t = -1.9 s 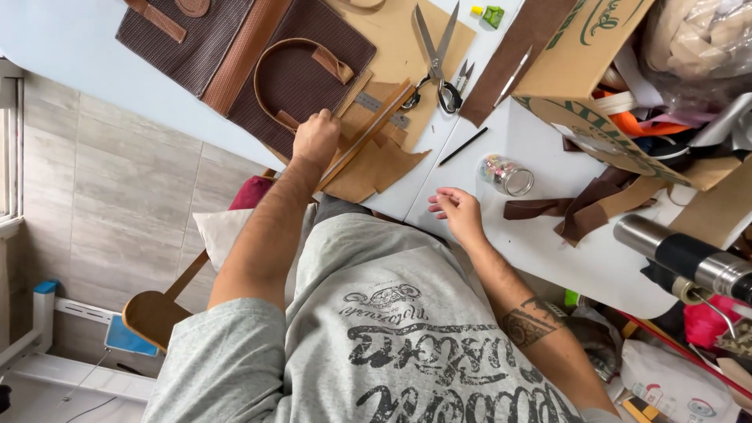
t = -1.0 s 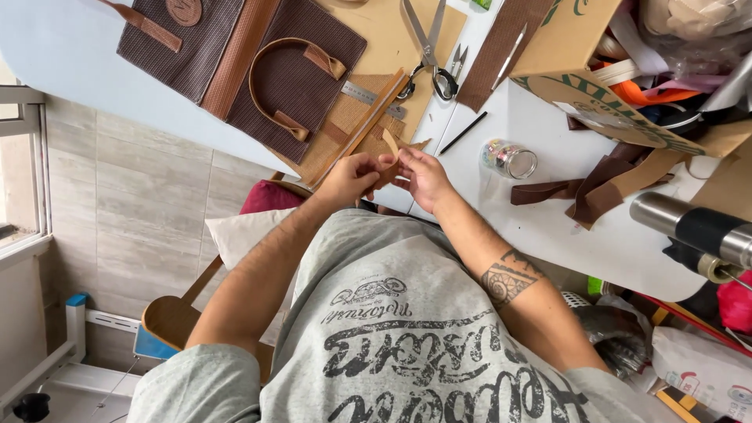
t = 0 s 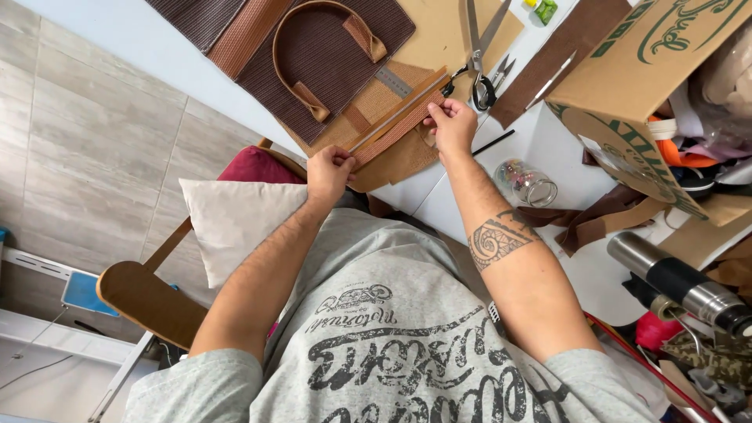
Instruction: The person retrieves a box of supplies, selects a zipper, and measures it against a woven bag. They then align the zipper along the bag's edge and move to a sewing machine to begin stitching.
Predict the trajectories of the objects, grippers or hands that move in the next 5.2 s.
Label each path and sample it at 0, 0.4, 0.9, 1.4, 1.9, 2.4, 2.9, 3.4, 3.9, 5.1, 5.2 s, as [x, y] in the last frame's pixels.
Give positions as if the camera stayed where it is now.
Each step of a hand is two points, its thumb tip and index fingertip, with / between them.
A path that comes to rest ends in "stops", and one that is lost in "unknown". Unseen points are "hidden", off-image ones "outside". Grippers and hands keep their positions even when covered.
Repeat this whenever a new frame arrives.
left hand: [353, 161]/[351, 159] [348, 162]/[345, 157] [341, 168]/[333, 160] [356, 175]/[347, 144] [352, 174]/[342, 145] [315, 177]/[311, 163] [326, 176]/[323, 161] [339, 174]/[335, 154] [335, 176]/[330, 156] [324, 185]/[312, 168] [322, 187]/[309, 163]
right hand: [431, 104]/[433, 102] [430, 103]/[434, 100] [433, 108]/[438, 103] [410, 144]/[403, 132] [406, 164]/[402, 147] [409, 170]/[404, 141] [393, 183]/[379, 151] [390, 182]/[373, 150] [401, 172]/[383, 149] [485, 87]/[502, 70] [506, 84]/[515, 76]

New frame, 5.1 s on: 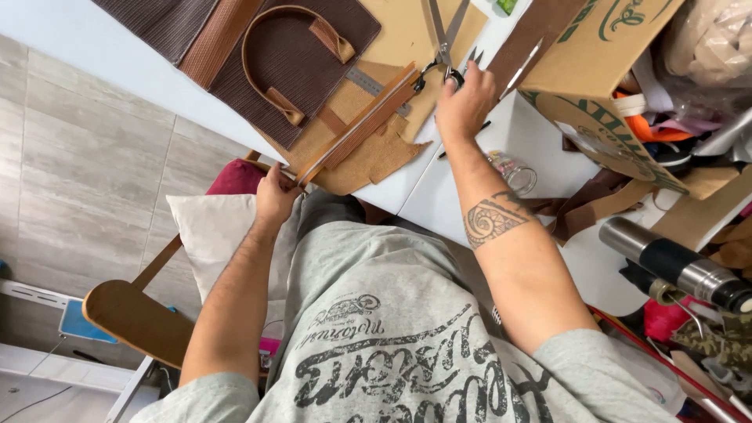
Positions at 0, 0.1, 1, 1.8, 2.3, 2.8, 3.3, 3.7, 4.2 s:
small metal thread snips: [474, 63] [475, 67] [399, 121] [328, 202] stops
left hand: [302, 189]/[289, 173] [301, 192]/[287, 168] [290, 185]/[294, 178] [307, 184]/[305, 176] [315, 183]/[314, 177] stops
right hand: [453, 80]/[468, 62] [475, 76]/[482, 68] [401, 116]/[392, 116] [319, 188]/[319, 204] [320, 183]/[321, 200] stops

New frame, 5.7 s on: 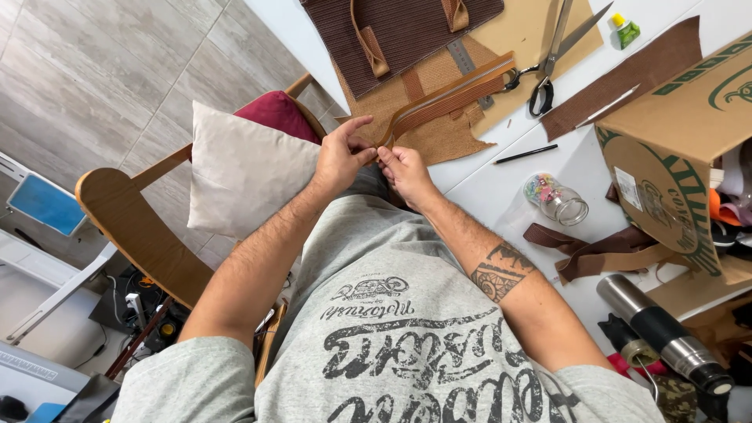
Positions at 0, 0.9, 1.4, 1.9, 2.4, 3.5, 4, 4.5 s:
small metal thread snips: [385, 161] [463, 177] [478, 166] [480, 176] stops
short tan zipper piece with slider: hidden [345, 147] [364, 159] [440, 165] [604, 61] stops
left hand: [374, 154]/[374, 118] [347, 144]/[345, 130] [374, 150]/[377, 129] [430, 161]/[432, 131] [387, 167]/[390, 151] [354, 37]/outside outside outside
right hand: [380, 145]/[379, 164] [467, 178]/[464, 175] [463, 176]/[471, 168] [445, 163]/[448, 176] [558, 121]/[555, 120] [461, 188]/[493, 175] [454, 184]/[487, 170] [449, 185]/[484, 171]

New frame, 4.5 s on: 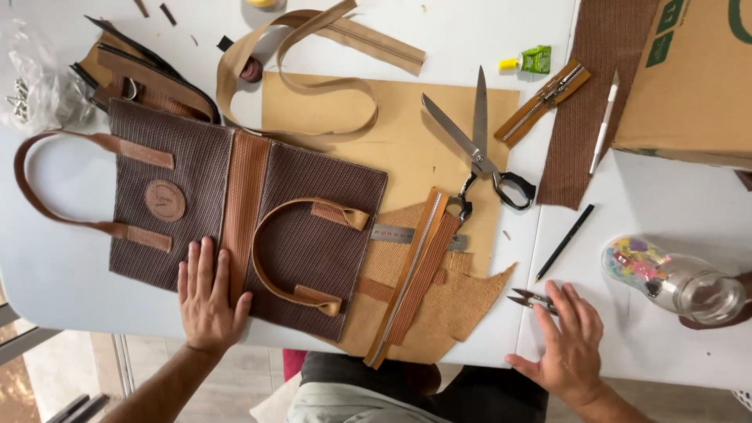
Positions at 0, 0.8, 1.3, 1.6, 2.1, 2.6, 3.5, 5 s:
brown textured leather strip: [423, 280] [423, 280] [423, 280] [418, 282] [424, 262] [426, 262] [419, 281] [411, 296]
left hand: [249, 293]/[224, 250] [232, 350]/[193, 317] [371, 329]/[372, 319] [406, 279]/[412, 259] [403, 283]/[413, 260] [405, 292]/[414, 256] [405, 283]/[413, 252] [404, 284]/[412, 251]
right hand: [507, 360]/[536, 307] [547, 393]/[577, 380] [404, 331]/[413, 313] [400, 312]/[412, 297] [446, 233]/[455, 226] [439, 227]/[443, 219] [444, 239]/[450, 246] [439, 247]/[443, 255]

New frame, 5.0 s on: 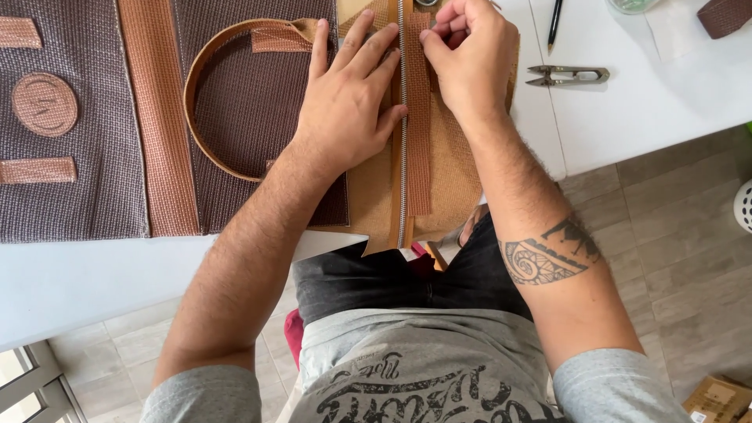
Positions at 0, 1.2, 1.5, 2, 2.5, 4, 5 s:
brown textured leather strip: [373, 126] [373, 126] [373, 126] [373, 126] [373, 126] [386, 66] [397, 111]
left hand: [404, 110]/[398, 48] [405, 110]/[410, 46] [399, 72]/[398, 42] [425, 188]/[387, 197] [425, 187]/[394, 190] outside/[333, 21] [398, 50]/[391, 3]
right hand: [428, 31]/[437, 26] [440, 75]/[443, 65] [456, 75]/[458, 73] [456, 79]/[455, 72] [458, 79]/[458, 71] [462, 85]/[455, 66] [393, 208]/[388, 202]

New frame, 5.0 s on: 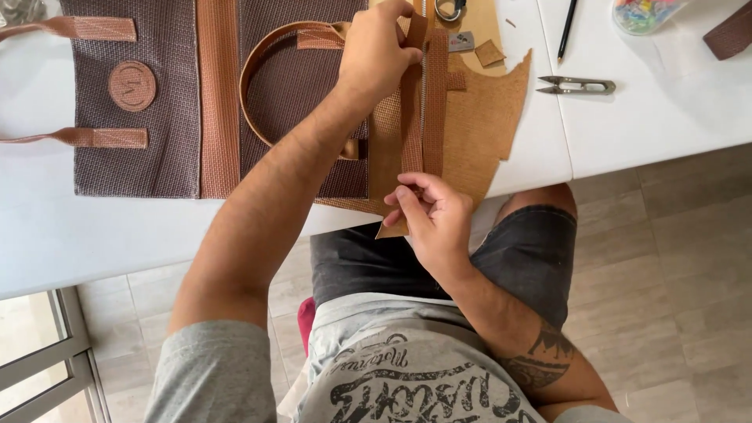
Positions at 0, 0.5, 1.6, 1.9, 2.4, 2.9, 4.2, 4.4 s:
left hand: [418, 57]/[414, 18] [415, 66]/[414, 41] [378, 173]/[393, 122] [382, 171]/[400, 115] [383, 168]/[407, 107] [395, 164]/[406, 102] [402, 159]/[405, 102] [402, 161]/[405, 102]
right hand: [400, 188]/[397, 184] [392, 199]/[390, 189] [451, 171]/[439, 164] [451, 170]/[438, 164] [451, 172]/[438, 163] [433, 158]/[427, 114] [439, 151]/[425, 117] [440, 151]/[426, 118]

